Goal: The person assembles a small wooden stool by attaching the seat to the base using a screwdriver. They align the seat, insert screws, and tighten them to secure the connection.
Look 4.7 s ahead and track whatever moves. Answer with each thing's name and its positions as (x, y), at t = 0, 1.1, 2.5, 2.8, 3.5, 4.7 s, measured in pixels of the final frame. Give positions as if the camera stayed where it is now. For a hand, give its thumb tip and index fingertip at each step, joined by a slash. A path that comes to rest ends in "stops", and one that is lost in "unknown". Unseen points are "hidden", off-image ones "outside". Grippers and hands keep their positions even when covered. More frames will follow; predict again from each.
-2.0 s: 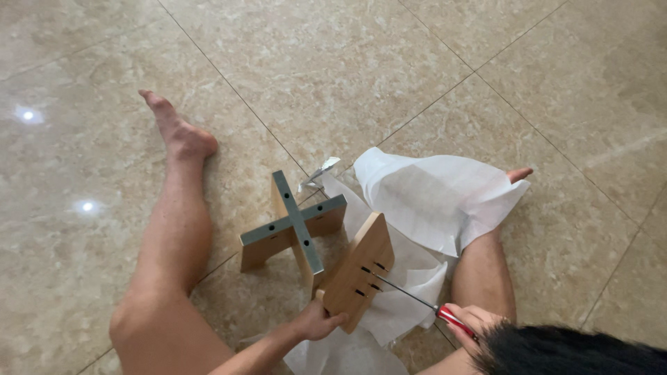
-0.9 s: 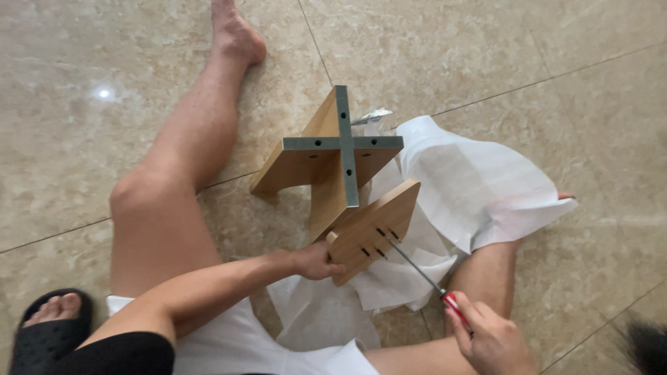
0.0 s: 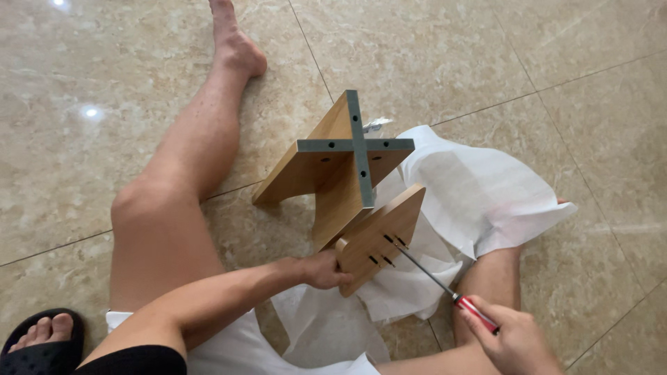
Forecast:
right hand: (466, 316)/(468, 299) (469, 319)/(474, 303) (467, 323)/(471, 306) (467, 321)/(471, 304) (480, 310)/(473, 320) (473, 320)/(483, 305)

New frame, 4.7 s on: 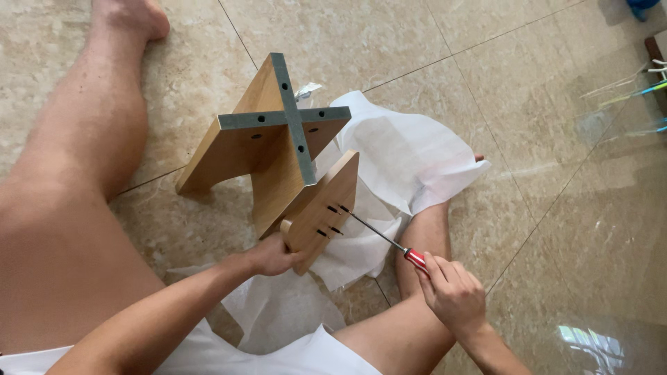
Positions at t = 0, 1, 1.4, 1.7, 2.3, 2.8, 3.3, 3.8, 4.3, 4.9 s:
red-handled screwdriver: (403, 250) (403, 246) (405, 245) (396, 250) (401, 245) (402, 241) (399, 239) stops
right hand: (419, 272)/(426, 257) (418, 252)/(416, 257) (418, 263)/(425, 250) (417, 253)/(414, 266) (416, 253)/(414, 260) (410, 253)/(417, 246) (413, 257)/(421, 245) (413, 244)/(414, 249) (409, 252)/(410, 241) (411, 247)/(412, 238)

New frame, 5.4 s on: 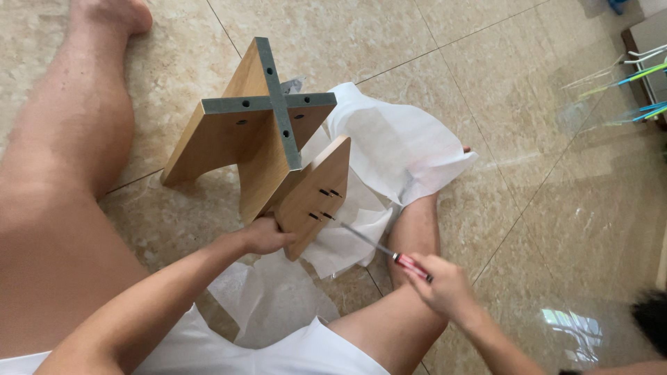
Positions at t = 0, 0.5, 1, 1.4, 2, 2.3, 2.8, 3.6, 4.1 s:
red-handled screwdriver: (393, 255) (386, 257) (384, 256) (377, 263) (381, 257) (386, 250) stops
right hand: (406, 269)/(407, 255) (396, 271)/(399, 259) (395, 272)/(395, 256) (389, 277)/(394, 271) (394, 265)/(397, 268) (397, 268)/(404, 254) (394, 269)/(403, 258) (394, 262)/(397, 252) (391, 267)/(396, 255)

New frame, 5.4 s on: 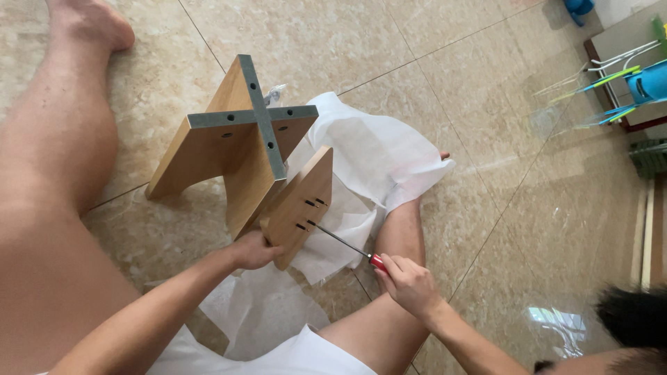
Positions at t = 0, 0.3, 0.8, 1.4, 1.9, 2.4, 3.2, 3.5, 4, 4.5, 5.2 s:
square wooden stool seat: (300, 207) (301, 209) (304, 209) (300, 207) (355, 213) (365, 217) (432, 120) (329, 92) (276, 89) (287, 109) (282, 120)
red-handled screwdriver: (369, 256) (370, 261) (368, 263) (403, 259) hidden hidden hidden hidden hidden hidden hidden
left hand: (282, 251)/(279, 246) (282, 251)/(276, 246) (282, 250)/(279, 243) (290, 243)/(286, 234) (330, 238)/(330, 223) (336, 218)/(342, 206) (393, 164)/(460, 137) (367, 172)/(419, 140) outside outside/(191, 1) (206, 17)/(196, 28)
right hand: (378, 272)/(381, 257) (378, 270)/(377, 260) (378, 269)/(378, 260) (413, 272)/(416, 260) (421, 322)/(422, 335) (442, 311)/(456, 315) (472, 253)/(442, 220) (504, 116)/(411, 85) (395, 75)/(352, 70) (366, 75)/(327, 74) (355, 82)/(323, 84)

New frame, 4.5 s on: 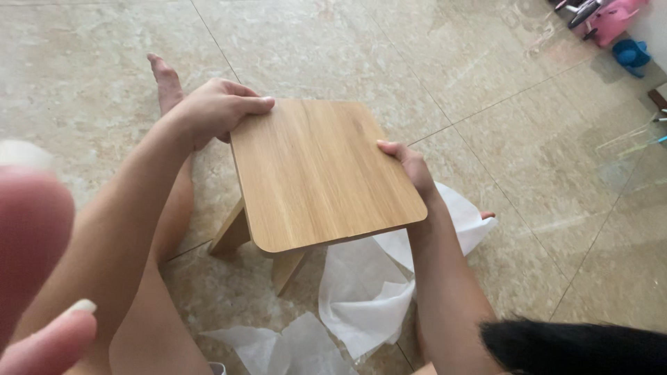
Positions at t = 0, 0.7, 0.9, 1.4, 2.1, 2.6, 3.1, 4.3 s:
square wooden stool seat: (325, 173) (322, 181) (323, 182) (317, 186) (307, 193) (309, 192) (316, 196) (277, 206)
cross-shaped wooden stool base: (273, 252) (273, 252) (273, 252) (273, 252) (273, 252) (273, 252) (273, 252) (282, 282)
left hand: (270, 102)/(262, 108) (271, 118)/(264, 124) (272, 118)/(265, 124) (272, 119)/(263, 121) (280, 132)/(266, 116) (335, 161)/(323, 120) (344, 167)/(335, 130) (321, 168)/(309, 137)
right hand: (384, 144)/(355, 146) (377, 149)/(353, 152) (378, 149)/(353, 152) (375, 155)/(353, 159) (365, 161)/(365, 165) (430, 223)/(418, 216) (509, 299)/(503, 290) (328, 255)/(328, 243)

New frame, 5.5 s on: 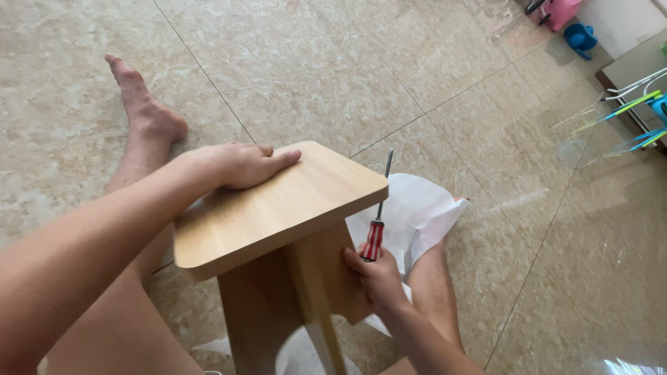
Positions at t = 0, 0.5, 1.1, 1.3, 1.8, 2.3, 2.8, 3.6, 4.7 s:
square wooden stool seat: (279, 208) (291, 231) (283, 234) (288, 241) (273, 234) (282, 227) (277, 217) (300, 225) (329, 234)
cross-shaped wooden stool base: (295, 297) (326, 300) (321, 302) (325, 307) (315, 305) (322, 299) (317, 290) (313, 307) (330, 306)
red-handled screwdriver: (377, 221) (377, 247) (383, 244) (388, 251) (395, 261) (393, 248) (392, 228) (372, 275) (392, 257)
left hand: (295, 156)/(270, 162) (302, 210)/(288, 230) (305, 208)/(298, 229) (309, 211)/(302, 231) (290, 230)/(303, 238) (252, 210)/(263, 225) (239, 205)/(265, 219) (265, 250)/(278, 234) (300, 252)/(313, 232)
right hand: (349, 250)/(360, 256) (360, 273)/(367, 281) (373, 282)/(382, 282) (383, 296)/(389, 288) (394, 317)/(397, 298) (383, 295)/(388, 281) (380, 281)/(385, 261) (352, 320)/(362, 304) (412, 267)/(408, 252)

